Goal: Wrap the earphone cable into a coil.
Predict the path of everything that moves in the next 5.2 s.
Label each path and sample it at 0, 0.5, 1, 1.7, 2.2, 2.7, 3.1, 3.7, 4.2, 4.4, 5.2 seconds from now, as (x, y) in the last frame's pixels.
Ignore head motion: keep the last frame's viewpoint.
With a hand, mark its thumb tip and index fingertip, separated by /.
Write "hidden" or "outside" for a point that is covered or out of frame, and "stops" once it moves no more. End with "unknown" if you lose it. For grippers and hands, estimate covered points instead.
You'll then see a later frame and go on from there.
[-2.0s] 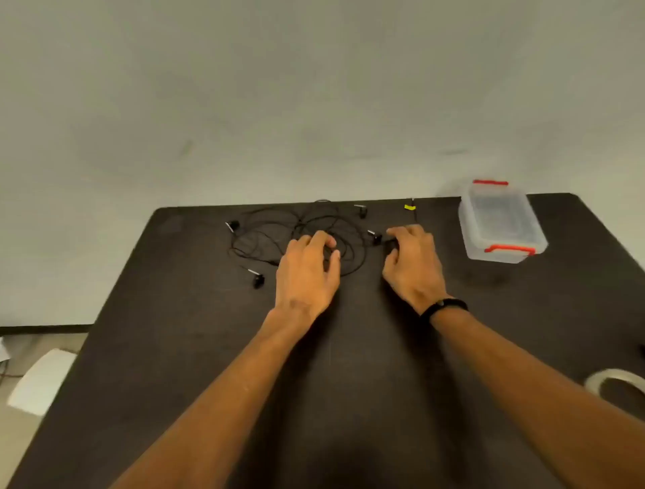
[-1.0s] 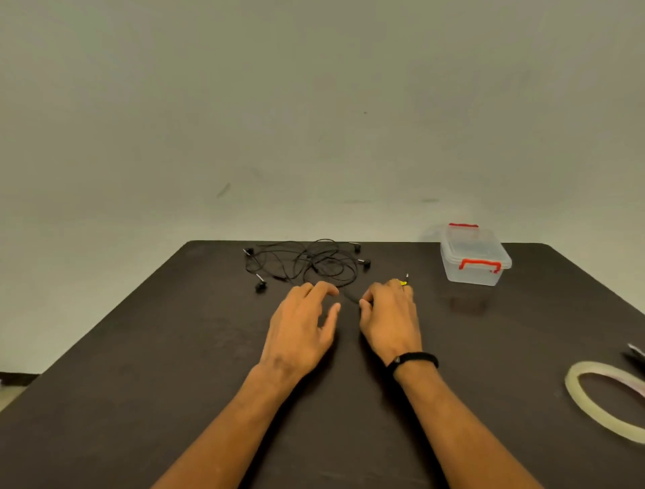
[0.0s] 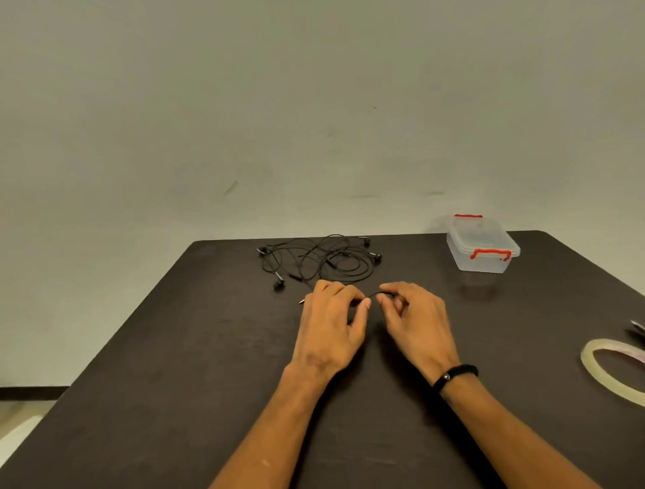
black earphones with yellow tag: (345, 276) (359, 272) (333, 280) (341, 272) (350, 275) (348, 275) (358, 279) (361, 279) (386, 281) (369, 289) (389, 317)
left hand: (367, 302)/(363, 304) (363, 291)/(359, 302) (294, 282)/(302, 299) (349, 288)/(351, 296) (347, 285)/(343, 301) (357, 290)/(352, 300) (347, 285)/(341, 297) (328, 282)/(323, 296) (356, 291)/(350, 297) (337, 278)/(334, 287) (368, 305)/(362, 313)
right hand: (382, 296)/(381, 287) (367, 295)/(355, 289) (354, 295)/(353, 305) (358, 293)/(354, 303) (378, 282)/(371, 284) (366, 293)/(357, 287) (398, 285)/(398, 261) (425, 275)/(418, 266) (360, 304)/(349, 282) (376, 296)/(383, 308) (383, 333)/(399, 271)

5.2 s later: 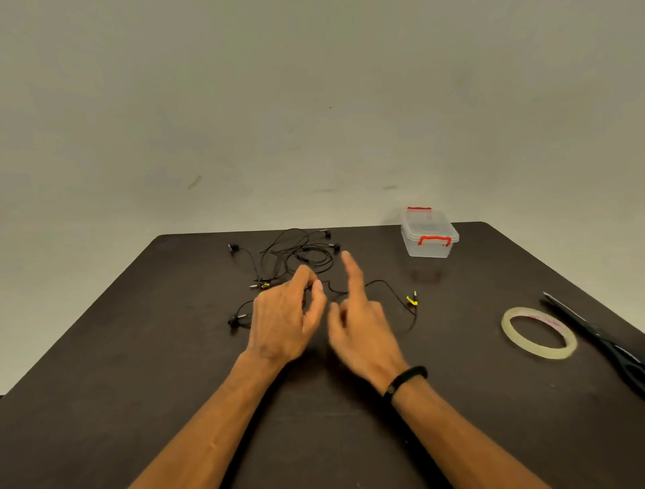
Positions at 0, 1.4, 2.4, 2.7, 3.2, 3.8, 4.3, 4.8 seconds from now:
black earphones with yellow tag: (338, 292) (359, 265) (341, 234) (336, 235) (321, 316) (320, 293) (333, 284) (322, 289)
black earphones with yellow tag: (282, 258) (282, 258) (282, 258) (282, 258) (282, 258) (282, 258) (282, 238) (276, 242)
left hand: (318, 282)/(314, 291) (323, 272)/(319, 275) (231, 195)/(222, 202) (221, 187)/(203, 196) (263, 287)/(248, 303) (254, 300)/(248, 332) (275, 245)/(270, 265) (283, 285)/(273, 316)
right hand: (332, 308)/(346, 252) (330, 278)/(318, 267) (422, 257)/(412, 252) (431, 266)/(420, 259) (364, 258)/(353, 264) (303, 302)/(298, 304) (311, 304)/(308, 309) (329, 290)/(327, 295)

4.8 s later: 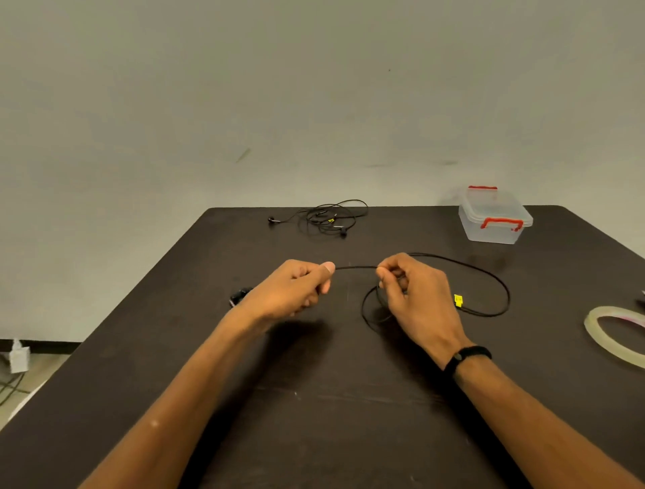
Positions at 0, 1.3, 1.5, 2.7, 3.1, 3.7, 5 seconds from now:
black earphones with yellow tag: (375, 268) (390, 257) (397, 259) (378, 277) (342, 298) (336, 287) (385, 290)
left hand: (333, 261)/(322, 293) (332, 257)/(349, 268) (361, 269)/(378, 284) (341, 239)/(324, 278) (289, 219)/(269, 261) (285, 233)/(265, 275) (366, 287)/(343, 308)
right hand: (381, 270)/(379, 275) (369, 260)/(362, 279) (371, 257)/(355, 279) (363, 261)/(349, 280) (334, 293)/(323, 318) (336, 288)/(331, 306) (379, 264)/(363, 268)

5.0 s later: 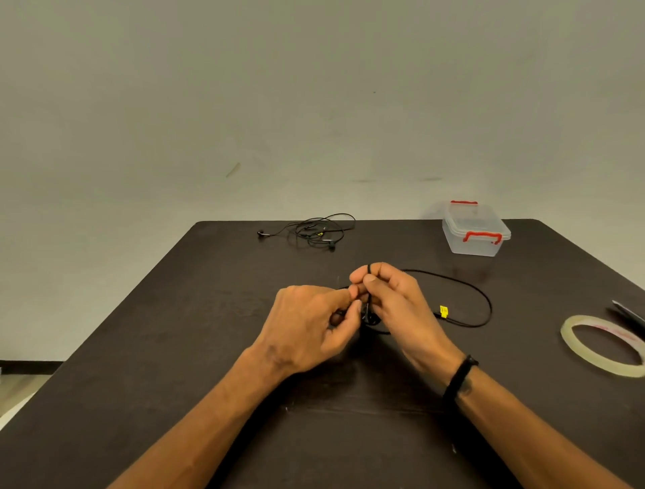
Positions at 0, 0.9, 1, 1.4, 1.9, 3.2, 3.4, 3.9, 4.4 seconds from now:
black earphones with yellow tag: (373, 302) (351, 316) (348, 320) (352, 299) (386, 294) (382, 287) (378, 287) (371, 287) (401, 277)
left hand: (355, 300)/(333, 321) (330, 263)/(307, 303) (323, 257)/(303, 299) (332, 268)/(316, 312) (370, 303)/(342, 334) (380, 299)/(369, 300) (378, 301)/(367, 304) (376, 299)/(366, 313) (361, 301)/(333, 327)
right hand: (367, 277)/(352, 281) (331, 316)/(325, 345) (328, 319)/(327, 348) (357, 269)/(354, 287) (401, 250)/(388, 248) (391, 257)/(380, 248) (383, 262)/(371, 255) (378, 270)/(363, 262) (422, 255)/(414, 243)

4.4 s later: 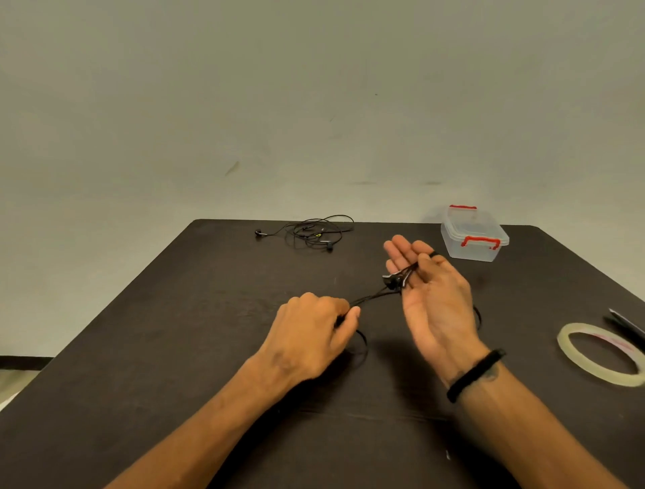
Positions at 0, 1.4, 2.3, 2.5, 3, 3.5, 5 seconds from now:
black earphones with yellow tag: (398, 280) (368, 280) (395, 280) (371, 290) (343, 310) (395, 268) (368, 280)
left hand: (358, 304)/(328, 329) (365, 296)/(353, 308) (367, 300)/(338, 320) (342, 271)/(321, 292) (326, 257)/(308, 288) (383, 325)/(361, 346) (359, 305)/(334, 337)
right hand: (420, 258)/(412, 247) (374, 267)/(363, 254) (401, 259)/(385, 252) (366, 276)/(350, 278) (346, 282)/(348, 308) (411, 239)/(393, 232) (416, 233)/(346, 244)

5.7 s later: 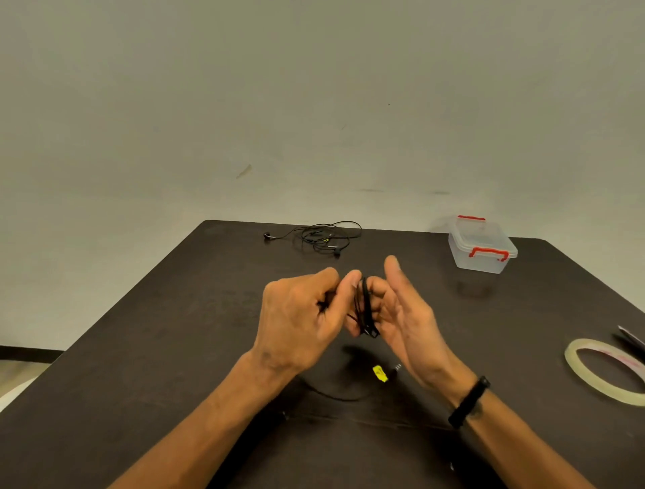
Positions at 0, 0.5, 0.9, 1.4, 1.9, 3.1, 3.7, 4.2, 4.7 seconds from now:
black earphones with yellow tag: (364, 309) (341, 333) (396, 284) (379, 297) (363, 320) (348, 300) (357, 296) (361, 296) (353, 311)
left hand: (351, 273)/(324, 307) (329, 256)/(298, 296) (364, 304)/(343, 336) (402, 353)/(372, 362) (346, 273)/(329, 288) (336, 275)/(330, 299) (327, 264)/(347, 293) (329, 290)/(338, 301) (319, 279)/(333, 278)
right hand: (388, 257)/(337, 301) (337, 297)/(345, 337) (424, 245)/(395, 254) (417, 253)/(356, 285) (352, 290)/(364, 322) (357, 293)/(348, 285) (375, 281)/(359, 287) (379, 280)/(364, 288) (364, 293)/(352, 304)

